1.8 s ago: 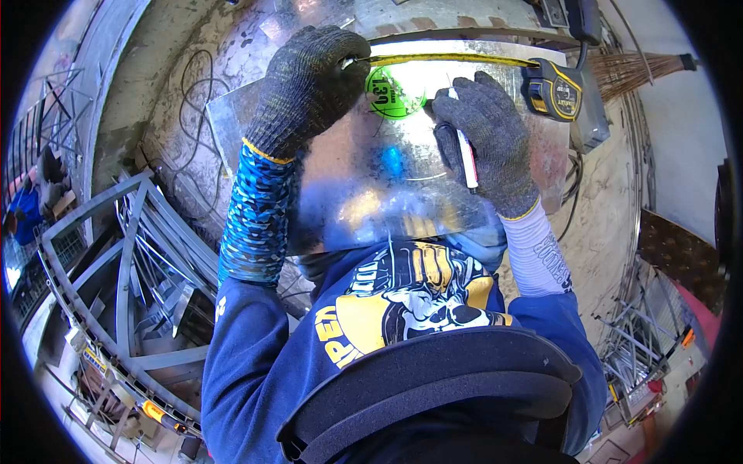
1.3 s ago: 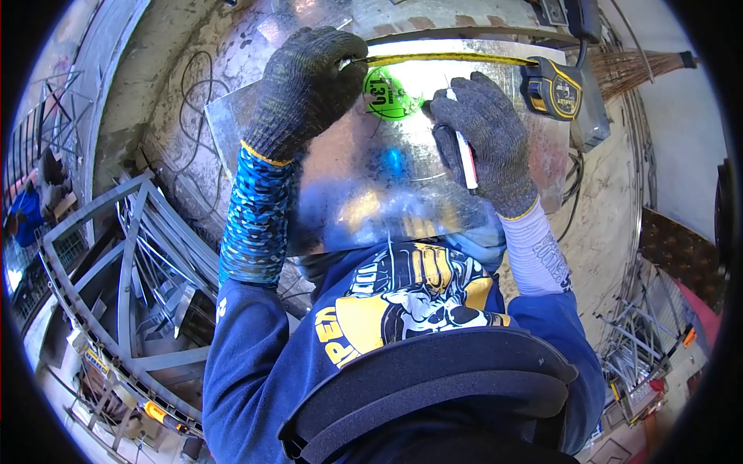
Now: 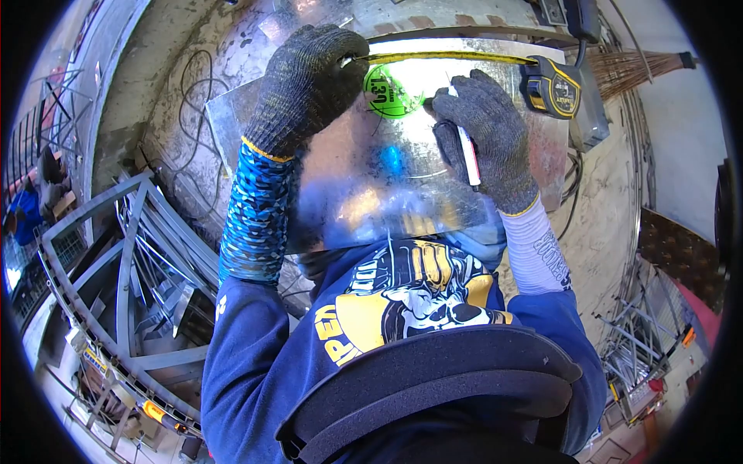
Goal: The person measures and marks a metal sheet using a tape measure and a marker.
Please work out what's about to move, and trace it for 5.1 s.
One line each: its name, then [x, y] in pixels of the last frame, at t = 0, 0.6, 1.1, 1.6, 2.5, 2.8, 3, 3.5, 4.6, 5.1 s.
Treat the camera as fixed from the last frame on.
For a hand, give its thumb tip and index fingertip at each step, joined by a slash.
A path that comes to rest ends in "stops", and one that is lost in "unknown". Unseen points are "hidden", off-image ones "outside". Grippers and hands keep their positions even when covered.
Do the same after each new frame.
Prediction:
white and pink marker: [467, 151] [467, 153] [467, 153] [467, 152] [468, 149] [467, 145] [466, 146] [469, 145] [466, 107] [456, 106]
right hand: [445, 126]/[436, 106] [447, 126]/[436, 106] [445, 126]/[436, 106] [446, 126]/[437, 106] [445, 123]/[436, 105] [445, 121]/[435, 102] [444, 122]/[435, 101] [444, 120]/[437, 101] [422, 87]/[445, 79] [417, 89]/[436, 86]

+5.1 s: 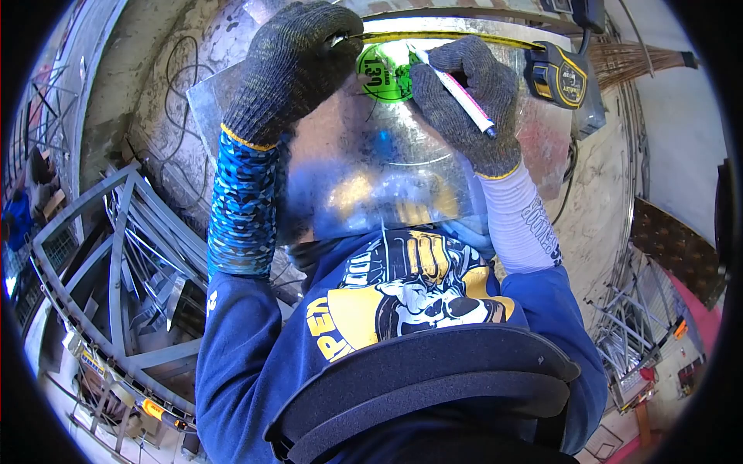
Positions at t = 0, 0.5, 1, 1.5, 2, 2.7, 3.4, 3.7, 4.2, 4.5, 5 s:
white and pink marker: [456, 92] [452, 88] [452, 90] [452, 91] [464, 97] [481, 108] [493, 134] [490, 127] [484, 121] [474, 113] [465, 131]
left hand: [355, 48]/[355, 27] [353, 49]/[355, 26] [354, 49]/[355, 28] [351, 49]/[352, 27] [351, 51]/[353, 28] [353, 50]/[355, 30] [356, 45]/[354, 32] [357, 44]/[355, 33] [357, 43]/[355, 31] [355, 38]/[355, 23] [362, 13]/outside

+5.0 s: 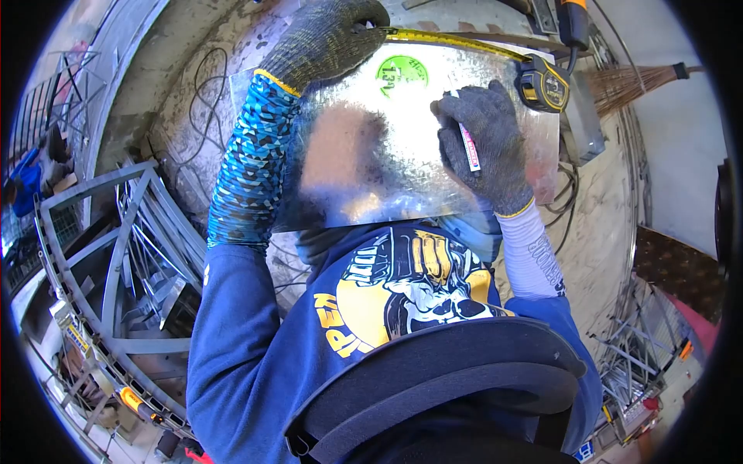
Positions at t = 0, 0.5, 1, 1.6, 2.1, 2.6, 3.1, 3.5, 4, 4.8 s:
yellow and black tape measure: [542, 85] [544, 80] [546, 82] [542, 84] [533, 64] [495, 7] outside outside outside hidden
white and pink marker: [467, 142] [450, 111] [458, 107] [580, 96] [549, 81] [521, 22] outside hidden hidden [583, 155]
steel try square: [539, 12] [539, 12] [539, 12] [539, 12] [539, 12] [539, 12] [539, 12] hidden hidden [503, 130]
left hand: [383, 36]/[382, 25] [381, 30]/[384, 12] [335, 68]/[325, 27] [357, 83]/[353, 54] [386, 29]/outside outside/[331, 11] outside [301, 2]/outside [383, 129]/[362, 71] [374, 64]/[369, 28]
right hand: [450, 131]/[444, 105] [427, 125]/[431, 74] [434, 111]/[436, 72] [547, 82]/[584, 64] [526, 70]/[547, 52] [496, 18]/outside [373, 11]/outside outside outside [558, 142]/[579, 121]

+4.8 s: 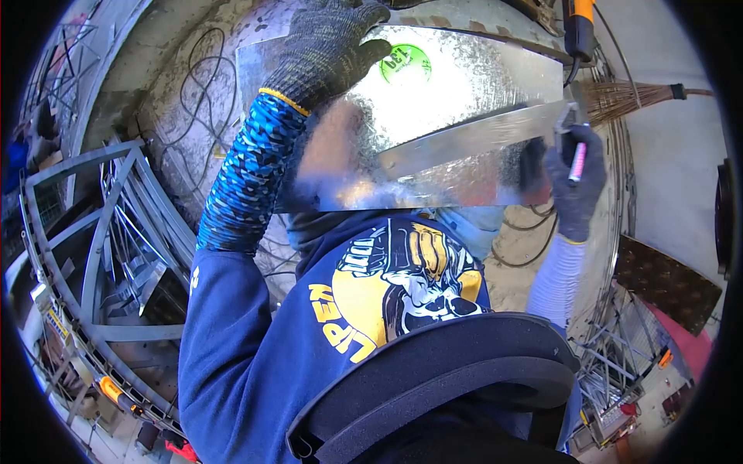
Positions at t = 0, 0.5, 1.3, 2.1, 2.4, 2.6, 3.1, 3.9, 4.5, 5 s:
white and pink marker: [578, 160] [535, 114] [528, 97] [487, 113] stops
steel try square: [505, 129] [457, 104] [462, 103] [449, 106] stops
left hand: [385, 52]/[384, 17] [375, 64]/[380, 20] [388, 52]/[387, 27] [396, 69]/[399, 48] [396, 70]/[401, 49] stops
right hand: [555, 146]/[576, 128] [511, 101]/[526, 79] [507, 80]/[519, 63] [456, 108]/[474, 79] stops

